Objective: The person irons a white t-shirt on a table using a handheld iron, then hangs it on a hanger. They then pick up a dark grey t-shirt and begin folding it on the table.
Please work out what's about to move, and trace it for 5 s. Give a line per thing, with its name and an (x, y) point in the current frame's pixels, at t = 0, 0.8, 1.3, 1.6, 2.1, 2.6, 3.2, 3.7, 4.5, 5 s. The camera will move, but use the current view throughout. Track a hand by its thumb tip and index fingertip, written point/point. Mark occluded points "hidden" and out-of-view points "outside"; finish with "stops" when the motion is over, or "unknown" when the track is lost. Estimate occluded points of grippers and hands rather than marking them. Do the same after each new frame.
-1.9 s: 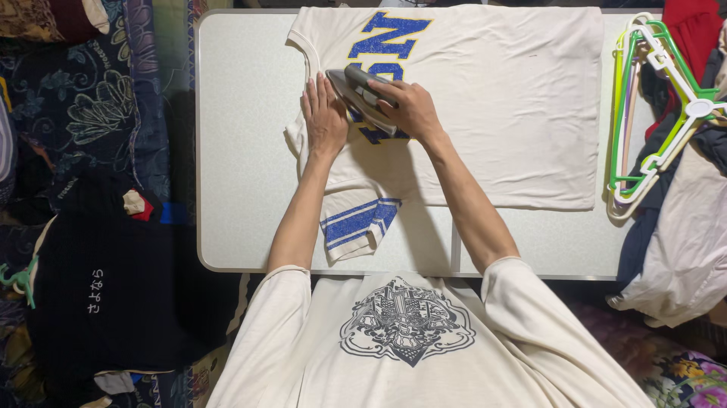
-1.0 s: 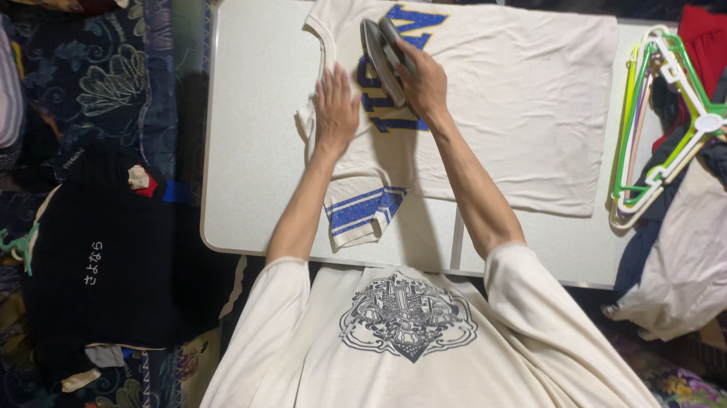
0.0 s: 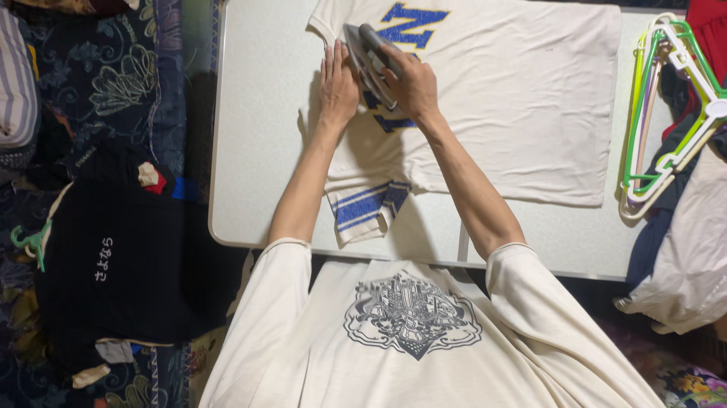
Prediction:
grey handheld iron: (373, 65) (375, 50) (459, 88) (480, 121) (444, 148) (543, 151) (583, 145) (501, 124) (558, 127) (507, 145)
left hand: (355, 68)/(343, 44) (351, 88)/(334, 58) (413, 160)/(401, 132) (419, 179)/(404, 145) (425, 156)/(415, 136) (434, 156)/(417, 128) (437, 147)/(423, 121) (468, 158)/(463, 132) (474, 143)/(464, 117) (468, 140)/(458, 118)
right hand: (383, 72)/(384, 45) (391, 57)/(390, 30) (461, 104)/(474, 83) (480, 130)/(497, 109) (446, 166)/(451, 142) (545, 164)/(562, 141) (578, 156)/(593, 135) (508, 135)/(515, 112) (553, 138)/(571, 117) (512, 158)/(525, 134)

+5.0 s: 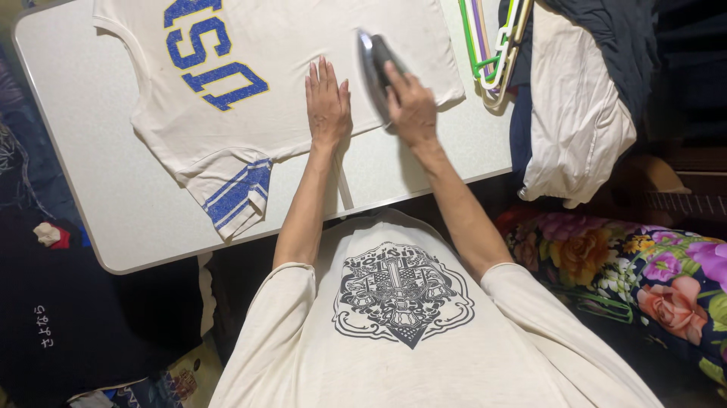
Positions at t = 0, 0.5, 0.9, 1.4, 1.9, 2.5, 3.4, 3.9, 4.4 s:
grey handheld iron: (379, 75) (454, 55) (355, 57) (359, 66) (319, 41) (311, 63) (247, 59) (259, 82) (224, 80)
left hand: (345, 82)/(327, 61) (351, 85)/(330, 60) (337, 83)/(326, 59) (401, 93)/(356, 60) (330, 73)/(306, 38) (319, 93)/(301, 60) (259, 89)/(234, 64) (271, 112)/(257, 89) (236, 107)/(218, 84)
right hand: (391, 87)/(391, 58) (458, 69)/(468, 42) (368, 72)/(370, 43) (407, 64)/(411, 39) (392, 71)/(399, 40) (343, 61)/(341, 31) (327, 74)/(333, 44) (329, 71)/(341, 41) (298, 117)/(297, 85)

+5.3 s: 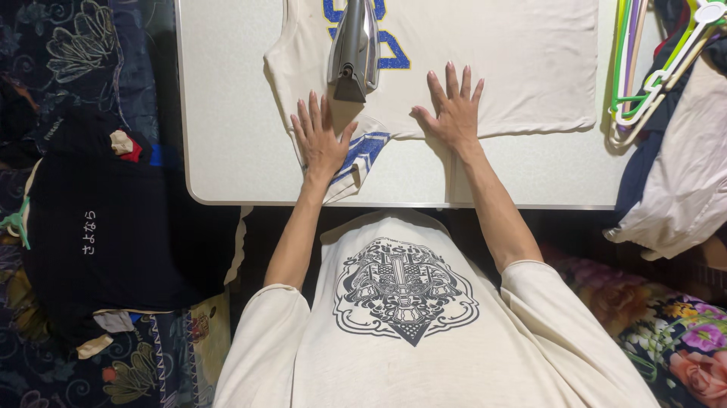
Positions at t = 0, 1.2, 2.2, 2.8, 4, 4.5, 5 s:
grey handheld iron: (354, 48) outside outside (332, 19) (317, 52) (282, 42) (331, 68)
left hand: (356, 125)/(323, 95) outside outside (331, 33)/(319, 14) (315, 65)/(308, 48) (271, 48)/(259, 31) (333, 85)/(322, 68)
right hand: (414, 110)/(431, 74) (392, 27)/outside (389, 32)/outside (362, 67)/(364, 32) (344, 97)/(362, 57) (342, 100)/(360, 60) (358, 103)/(370, 67)

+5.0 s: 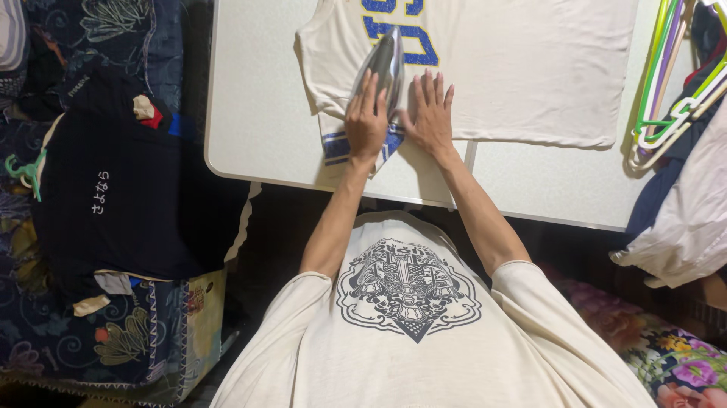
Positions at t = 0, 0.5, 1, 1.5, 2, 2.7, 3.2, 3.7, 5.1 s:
grey handheld iron: (382, 75) (355, 60) (358, 72) (308, 51) (307, 39) (318, 49) (262, 45) (334, 46) (352, 25)
left hand: (382, 94)/(374, 75) (352, 76)/(332, 56) (357, 89)/(338, 71) (300, 61)/(281, 47) (301, 47)/(279, 30) (318, 63)/(297, 45) (258, 53)/(236, 41) (333, 59)/(314, 41) (346, 43)/(327, 26)
right hand: (400, 111)/(419, 76) (401, 158)/(383, 146) (377, 107)/(386, 72) (375, 113)/(385, 76) (337, 131)/(332, 108) (375, 99)/(384, 67) (373, 100)/(383, 67) (374, 103)/(383, 70) (432, 83)/(452, 53)

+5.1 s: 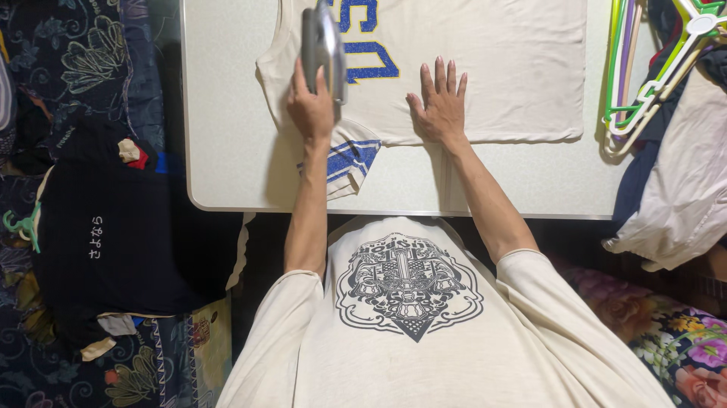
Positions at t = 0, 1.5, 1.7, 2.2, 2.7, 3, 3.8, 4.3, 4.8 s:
grey handheld iron: (324, 52) (394, 75) (360, 71) (424, 68) (390, 62) (371, 67) (432, 65) (471, 51) (541, 47)
left hand: (320, 70)/(299, 56) (397, 91)/(379, 72) (359, 87)/(339, 72) (419, 87)/(402, 67) (390, 74)/(368, 61) (331, 78)/(332, 69) (360, 94)/(353, 77) (447, 78)/(449, 49) (449, 71)/(437, 44)
right hand: (409, 98)/(425, 67) (457, 87)/(479, 62) (454, 87)/(477, 61) (468, 92)/(491, 68) (486, 105)/(504, 78) (464, 101)/(489, 73) (426, 94)/(447, 53) (470, 68)/(488, 28) (543, 64)/(571, 27)

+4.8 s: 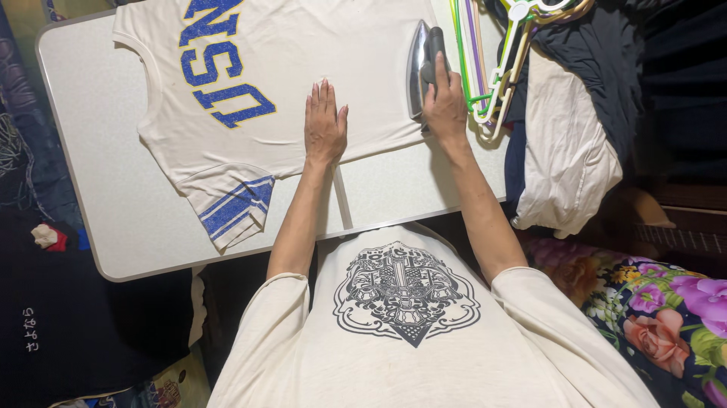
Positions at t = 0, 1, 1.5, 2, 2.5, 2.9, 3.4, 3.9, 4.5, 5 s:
grey handheld iron: (427, 70) (368, 113) (426, 110) (362, 106) (438, 79) (369, 87) (384, 79) (445, 57) (381, 66) (329, 69)
left hand: (345, 108)/(328, 85) (333, 117)/(324, 97) (330, 122)/(315, 100) (341, 118)/(328, 95) (344, 116)/(329, 93) (316, 95)/(310, 77) (342, 105)/(321, 84) (337, 112)/(317, 91) (401, 81)/(396, 67) (346, 104)/(340, 85)
right hand: (431, 87)/(442, 52) (374, 134)/(374, 101) (435, 131)/(442, 99) (375, 126)/(373, 92) (449, 96)/(457, 61) (381, 106)/(380, 73) (396, 92)/(394, 59) (449, 69)/(463, 34) (398, 105)/(418, 69) (352, 120)/(352, 90)

